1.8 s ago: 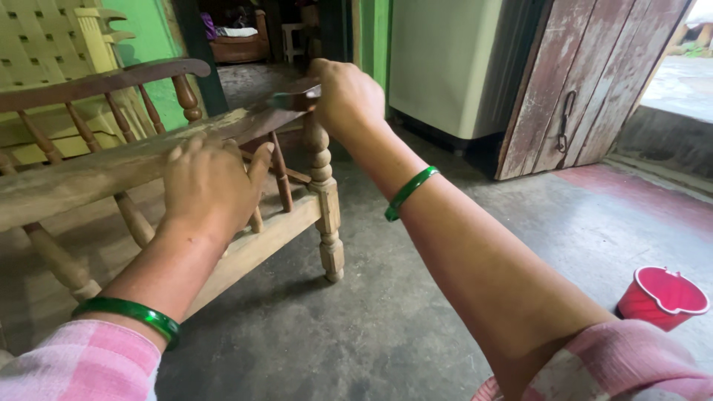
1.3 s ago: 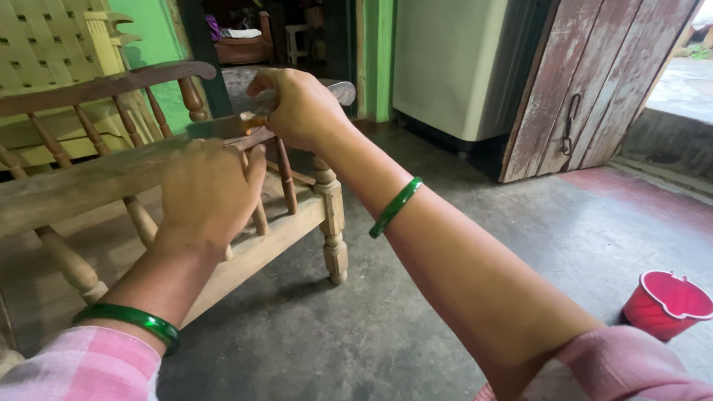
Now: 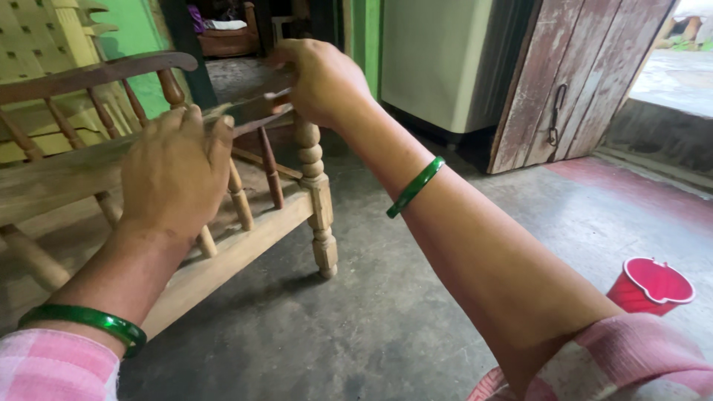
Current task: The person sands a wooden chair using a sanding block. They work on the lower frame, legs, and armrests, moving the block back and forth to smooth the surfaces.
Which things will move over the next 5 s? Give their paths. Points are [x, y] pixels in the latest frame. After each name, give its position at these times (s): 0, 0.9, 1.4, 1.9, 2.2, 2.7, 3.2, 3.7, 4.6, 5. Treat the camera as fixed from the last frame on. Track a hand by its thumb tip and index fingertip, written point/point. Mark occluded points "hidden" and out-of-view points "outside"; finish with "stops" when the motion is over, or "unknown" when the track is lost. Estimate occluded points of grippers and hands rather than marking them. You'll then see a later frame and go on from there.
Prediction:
small brush with orange handle: [262, 106] [246, 124] [230, 128] [299, 76] [171, 125] [153, 129] [143, 122] outside [139, 127] [95, 170]
left hand: [225, 125]/[196, 113] [209, 130]/[196, 134] [180, 127]/[168, 133] [163, 129]/[142, 129] [126, 127]/[120, 147] [39, 136]/[34, 135] outside outside outside [1, 147]/outside
right hand: [280, 101]/[273, 59] [263, 125]/[255, 88] [245, 124]/[226, 91] [327, 64]/[312, 55] [216, 105]/[169, 81] [196, 116]/[153, 98] [175, 100]/[144, 81] outside [177, 104]/[120, 63] [128, 153]/[90, 103]

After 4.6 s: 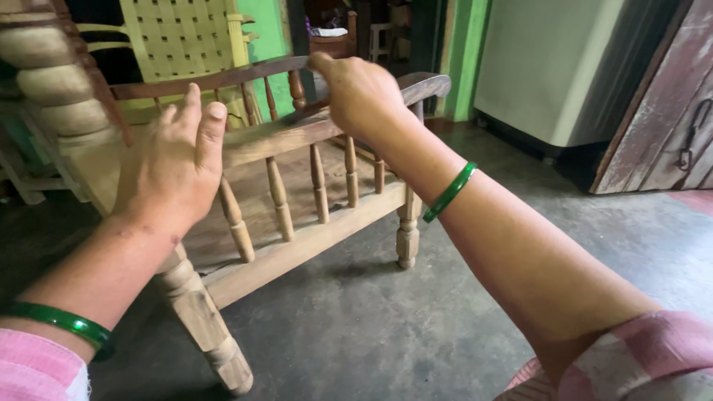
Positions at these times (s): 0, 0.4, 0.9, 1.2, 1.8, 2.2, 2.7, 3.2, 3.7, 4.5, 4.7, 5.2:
small brush with orange handle: [310, 109] [283, 135] [387, 112] [313, 126] [398, 95] [345, 116] [328, 104] [439, 83] [397, 98] [379, 101] [326, 112] [338, 106]
left hand: [222, 109]/[191, 85] [260, 110]/[235, 90] [288, 111]/[256, 93] [297, 110]/[269, 94] [315, 120]/[281, 101] [313, 109]/[276, 93] [321, 122]/[289, 102] [364, 126]/[331, 107] [389, 128]/[356, 111] [331, 112]/[300, 99] [303, 111]/[275, 102] [243, 107]/[215, 104]
right hand: [339, 94]/[308, 62] [308, 125]/[287, 89] [405, 100]/[396, 65] [336, 118]/[320, 93] [410, 88]/[411, 57] [385, 106]/[373, 83] [358, 107]/[353, 75] [459, 92]/[458, 81] [421, 94]/[414, 86] [401, 94]/[396, 95] [359, 104]/[348, 101] [366, 100]/[359, 98]

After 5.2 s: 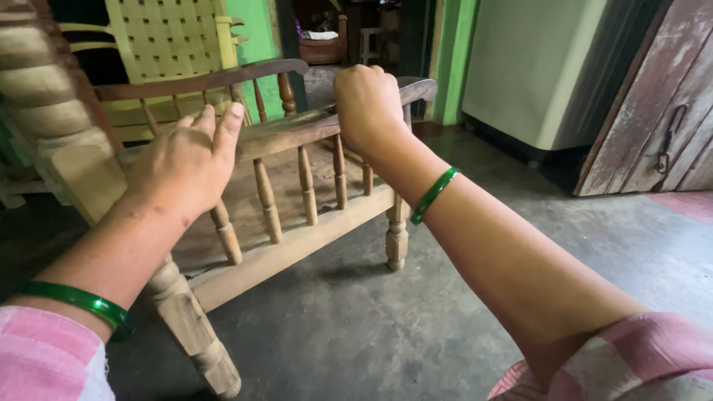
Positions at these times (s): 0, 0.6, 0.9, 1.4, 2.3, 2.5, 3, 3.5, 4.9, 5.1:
small brush with orange handle: [329, 110] [186, 140] [208, 137] [183, 231] [237, 262] [236, 258] [183, 304] [120, 339] [200, 312] [219, 295]
left hand: [234, 111]/[207, 108] [154, 82]/[138, 83] [149, 93]/[145, 91] [179, 101]/[163, 96] [252, 199]/[254, 205] [230, 198]/[225, 243] [199, 207]/[207, 230] [188, 219]/[170, 262] [221, 226]/[199, 259] [225, 226]/[206, 260]
right hand: [356, 104]/[349, 102] [216, 143]/[183, 139] [246, 116]/[217, 117] [243, 215]/[210, 214] [251, 262]/[245, 261] [262, 262]/[250, 257] [225, 335]/[210, 312] [176, 372]/[153, 340] [239, 324]/[230, 316] [253, 303]/[249, 300]

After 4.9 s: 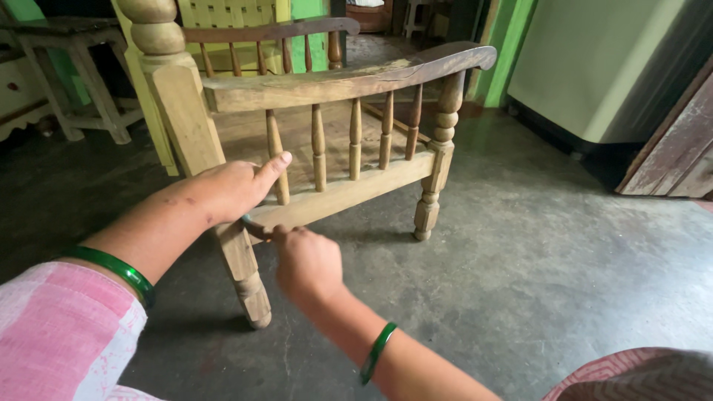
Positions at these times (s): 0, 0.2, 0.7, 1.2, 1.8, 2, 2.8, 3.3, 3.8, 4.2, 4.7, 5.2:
small brush with orange handle: [258, 231] [275, 219] [268, 214] [264, 258] [266, 280] [270, 239] [328, 206] [294, 226] [287, 237] [273, 244] [335, 196] [327, 203]
left hand: [287, 154]/[259, 186] [291, 154]/[265, 188] [292, 155]/[268, 197] [292, 163]/[259, 200] [295, 171]/[264, 204] [300, 170]/[271, 204] [300, 169]/[276, 206] [306, 174]/[276, 198] [308, 181]/[284, 205] [304, 181]/[273, 205] [305, 178]/[274, 200] [310, 178]/[278, 202]
right hand: [290, 246]/[282, 239] [303, 231]/[298, 228] [296, 232]/[284, 218] [299, 283]/[286, 260] [298, 293]/[283, 279] [315, 251]/[298, 230] [353, 243]/[346, 222] [325, 248]/[321, 241] [316, 254]/[308, 246] [310, 271]/[295, 250] [359, 214]/[356, 208] [353, 225]/[345, 216]

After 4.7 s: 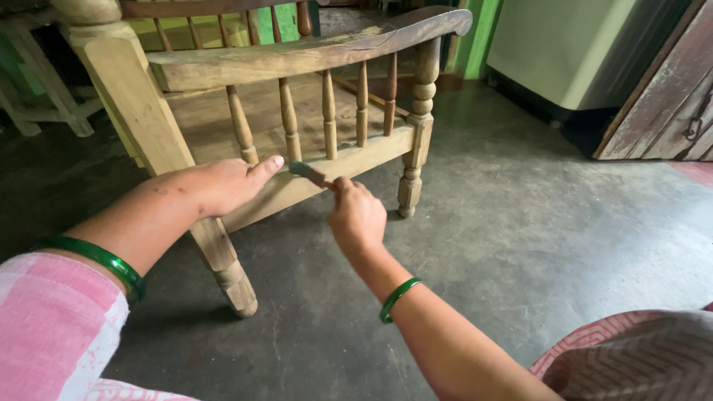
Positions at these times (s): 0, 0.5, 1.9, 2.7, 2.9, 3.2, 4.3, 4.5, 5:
small brush with orange handle: [314, 176] [305, 183] [307, 192] [286, 209] [372, 172] [320, 190] [381, 164] [330, 191] [398, 154]
left hand: [280, 157]/[250, 184] [285, 157]/[254, 185] [289, 154]/[259, 182] [311, 155]/[290, 174] [314, 159]/[289, 180] [321, 155]/[299, 171] [346, 152]/[329, 164] [347, 153]/[331, 166] [356, 154]/[338, 162]
right hand: [340, 193]/[337, 188] [334, 204]/[325, 196] [334, 205]/[324, 202] [318, 212]/[310, 211] [393, 186]/[383, 177] [352, 198]/[341, 192] [397, 177]/[388, 172] [357, 205]/[340, 198] [415, 170]/[407, 163]

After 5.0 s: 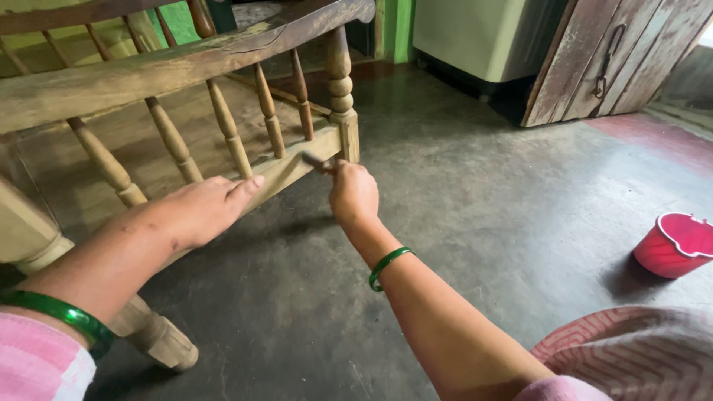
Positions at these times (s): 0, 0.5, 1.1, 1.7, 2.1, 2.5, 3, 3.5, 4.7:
small brush with orange handle: [317, 164] [275, 193] [328, 158] [369, 127] [340, 141] [388, 74] [369, 99] [381, 77] [375, 59]
left hand: [257, 177]/[246, 186] [271, 161]/[258, 174] [323, 116]/[314, 129] [303, 135]/[286, 146] [306, 134]/[286, 146] [345, 102]/[327, 108] [362, 77]/[338, 86] [356, 61]/[337, 74] [352, 68]/[335, 79]
right hand: [339, 178]/[330, 171] [300, 190]/[292, 189] [350, 154]/[353, 156] [389, 139]/[385, 142] [368, 157]/[362, 156] [406, 93]/[406, 89] [390, 108]/[392, 110] [397, 92]/[396, 88] [400, 77]/[397, 76]

